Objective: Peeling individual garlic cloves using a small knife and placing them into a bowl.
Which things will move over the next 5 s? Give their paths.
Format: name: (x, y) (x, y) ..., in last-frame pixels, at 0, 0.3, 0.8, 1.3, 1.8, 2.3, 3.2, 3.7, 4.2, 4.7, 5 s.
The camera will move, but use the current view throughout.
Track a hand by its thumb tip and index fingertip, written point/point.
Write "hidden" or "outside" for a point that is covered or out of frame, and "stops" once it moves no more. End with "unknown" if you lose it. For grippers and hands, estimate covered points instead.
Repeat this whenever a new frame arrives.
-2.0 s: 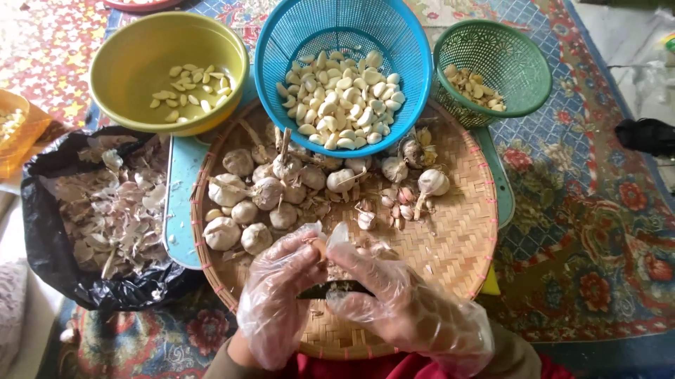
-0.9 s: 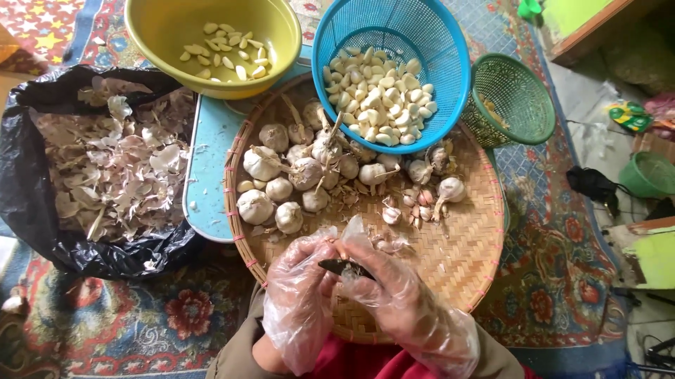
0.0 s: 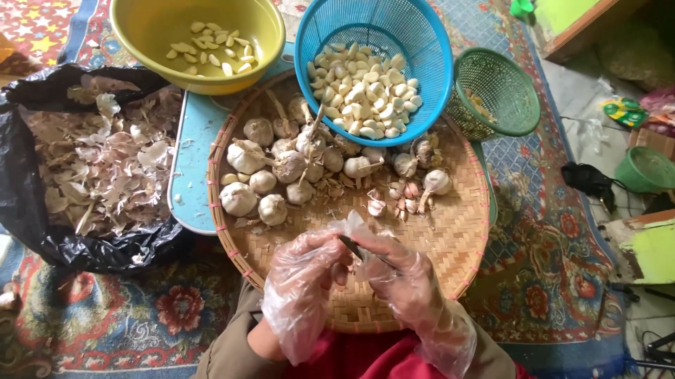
small dark-bladed knife: (354, 248) (375, 258) (412, 229) (398, 239) (409, 242) (383, 251) (374, 275) (380, 264) (386, 228) (375, 242) (373, 253)
garlic clove: (344, 253) (361, 256) (414, 249) (358, 246) (361, 244) (358, 241) (370, 250) (360, 252) (376, 260) (354, 246) (355, 243)
left hand: (340, 245)/(345, 243) (356, 253)/(359, 252) (364, 253)/(366, 251) (375, 266)/(369, 226) (361, 246)/(363, 241) (349, 251)/(345, 237) (364, 251)/(373, 246) (357, 259)/(353, 240) (381, 262)/(381, 250) (353, 253)/(345, 231) (350, 254)/(342, 235)
right hand: (392, 263)/(355, 240) (392, 268)/(370, 245) (414, 261)/(416, 221) (409, 265)/(398, 227) (418, 261)/(408, 231) (405, 269)/(378, 237) (395, 288)/(386, 259) (398, 279)/(380, 234) (402, 247)/(390, 221) (394, 263)/(384, 228) (391, 267)/(378, 227)

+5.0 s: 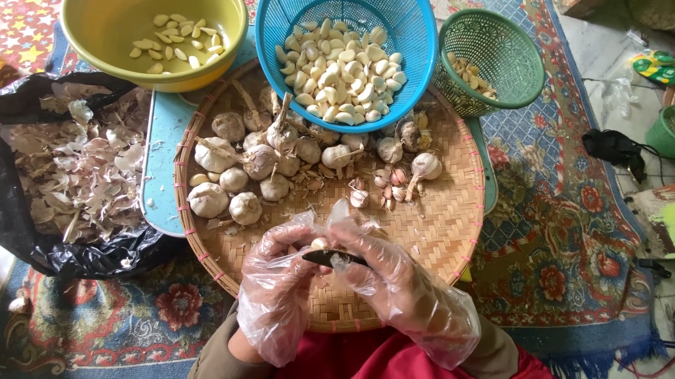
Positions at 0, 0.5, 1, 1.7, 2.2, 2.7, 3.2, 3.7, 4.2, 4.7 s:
small dark-bladed knife: (329, 257) (336, 223) (320, 253) (360, 226) (320, 252) (346, 227) (323, 263) (340, 234) (347, 253) hidden
garlic clove: (320, 244) (324, 258) (317, 242) (312, 241) (313, 239) (316, 244) (316, 251) (322, 258) (324, 251) (341, 92)
left hand: (312, 257)/(307, 235) (320, 263)/(312, 247) (312, 252)/(309, 237) (303, 241)/(314, 242) (303, 252)/(308, 239) (307, 247)/(311, 241) (306, 253)/(311, 241) (315, 258)/(321, 247) (314, 258)/(317, 243) (328, 103)/(323, 94)
right hand: (349, 271)/(335, 229) (355, 248)/(339, 215) (372, 254)/(331, 227) (376, 252)/(359, 217) (339, 268)/(314, 238) (361, 265)/(351, 219) (343, 282)/(328, 245) (361, 257)/(349, 222) (424, 249)/(364, 228) (410, 219)/(393, 180)

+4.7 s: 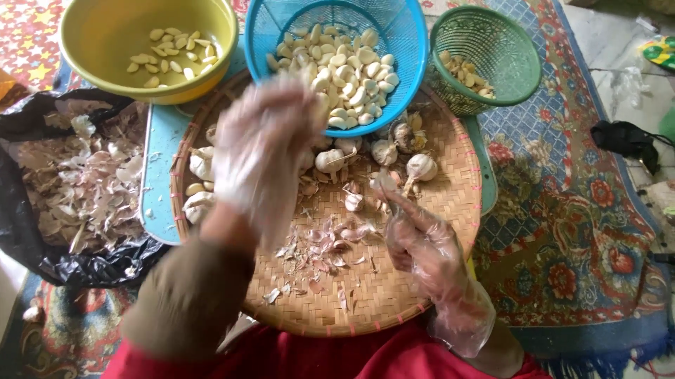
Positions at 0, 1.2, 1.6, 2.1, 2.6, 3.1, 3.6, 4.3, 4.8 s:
small dark-bladed knife: hidden (317, 260) (317, 249) (322, 252) (316, 256) (349, 223) (333, 245) (311, 248) (352, 209)
garlic clove: hidden (300, 241) (307, 225) (319, 238) (318, 242) (333, 252) (313, 234) (307, 239) (328, 252)
left hand: (307, 114)/(302, 106) (225, 215)/(299, 187) (236, 225)/(297, 193) (313, 251)/(320, 232) (314, 260)/(320, 237) (329, 254)/(333, 252) (311, 245)/(314, 229) (306, 253)/(308, 229) (324, 254)/(331, 237)
right hand: (400, 225)/(383, 186) (353, 261)/(319, 229) (337, 268)/(326, 222) (336, 272)/(327, 227) (337, 276)/(325, 236) (374, 249)/(359, 215) (357, 263)/(341, 217) (329, 266)/(313, 230) (385, 232)/(364, 205)

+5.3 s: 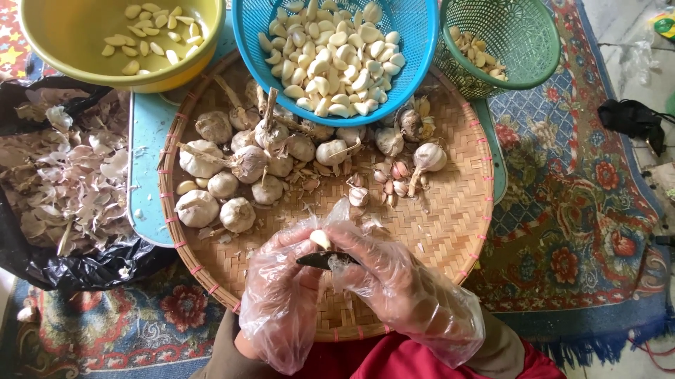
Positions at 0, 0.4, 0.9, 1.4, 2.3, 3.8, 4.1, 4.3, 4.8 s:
small dark-bladed knife: (321, 260) (317, 251) (330, 238) (380, 254) (370, 217) hidden (393, 147) (421, 129) (358, 244)
garlic clove: (320, 239) (317, 237) (342, 265) (346, 260) (349, 254) hidden hidden hidden hidden
partial garlic bulb: (358, 196) (358, 196) (358, 196) (358, 196) (358, 196) (358, 196) (355, 183) (353, 175) (352, 188)
left hand: (307, 247)/(310, 233) (308, 253)/(303, 242) (333, 267)/(332, 257) (336, 275)/(319, 258) (319, 276)/(305, 259) (351, 182)/(352, 157) (358, 198)/(365, 177) (361, 185)/(367, 169) (313, 149)/(316, 139)
right hand: (341, 278)/(332, 230) (347, 274)/(330, 237) (353, 258)/(332, 223) (359, 266)/(350, 248) (368, 232)/(347, 262) (402, 150)/(412, 160) (457, 136)/(421, 144) (452, 139)/(417, 141) (403, 236)/(372, 243)

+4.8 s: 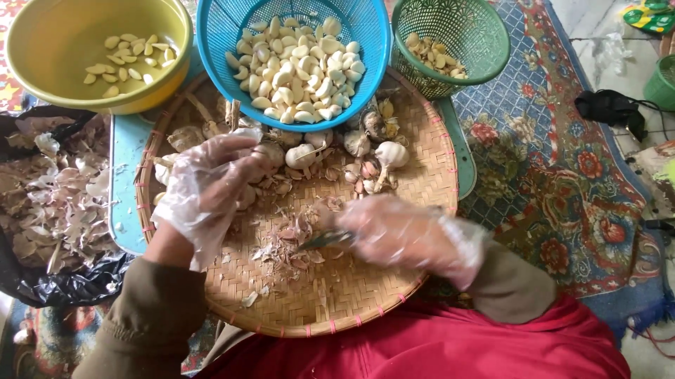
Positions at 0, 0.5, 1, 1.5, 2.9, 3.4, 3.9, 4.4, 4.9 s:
small dark-bladed knife: (325, 240) (336, 241) (353, 156) (341, 261) (306, 153) (326, 223) (288, 255) (289, 251) (292, 272)
garlic clove: hidden hidden hidden hidden hidden (309, 236) (302, 246) (299, 261) (295, 251)
partial garlic bulb: (322, 191) (319, 205) (327, 198) stops
left hand: (270, 153)/(274, 145) (319, 185)/(324, 164) (299, 224)/(306, 219) (256, 255)/(264, 236) (248, 204)/(253, 191) (302, 247)/(304, 226) (292, 262)/(293, 244) (296, 268)/(297, 265) (283, 263)/(292, 241)
right hand: (366, 229)/(339, 239) (359, 228)/(354, 236) (361, 172)/(372, 150) (369, 246)/(346, 244) (329, 156)/(333, 163) (308, 233)/(301, 217) (302, 274)/(289, 236) (331, 265)/(298, 242) (328, 285)/(311, 240)

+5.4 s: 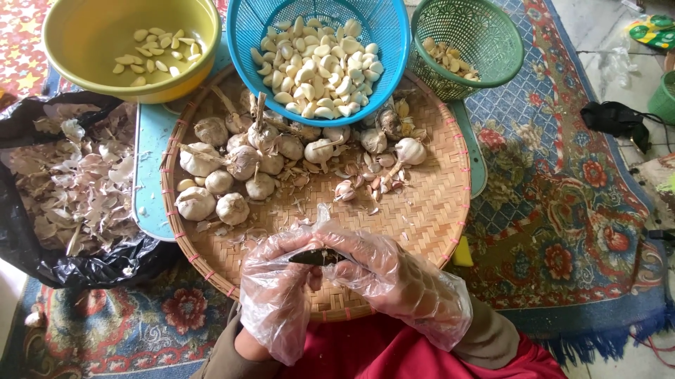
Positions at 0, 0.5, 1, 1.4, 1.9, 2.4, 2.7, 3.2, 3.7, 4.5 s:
small dark-bladed knife: (315, 257) (320, 241) (334, 240) (345, 239) (315, 258) (316, 244) (322, 237) (312, 258) (311, 256) (317, 244)
garlic clove: (316, 244) (321, 253) (324, 249) (304, 244) (306, 244) (310, 251) (305, 248) (298, 246) (302, 245) (314, 250)
left hand: (306, 257)/(311, 240) (316, 257)/(320, 256) (314, 253)/(322, 245) (310, 250)/(312, 234) (299, 243)/(304, 232) (299, 251)/(308, 234) (295, 253)/(297, 232) (293, 258)/(294, 234) (297, 253)/(296, 234) (308, 253)/(303, 229)
right hand: (338, 271)/(319, 236) (351, 274)/(329, 230) (348, 254)/(328, 230) (357, 254)/(342, 214) (337, 271)/(313, 241) (337, 256)/(315, 237) (345, 251)/(321, 235) (336, 268)/(312, 240) (331, 266)/(308, 240) (338, 251)/(314, 235)

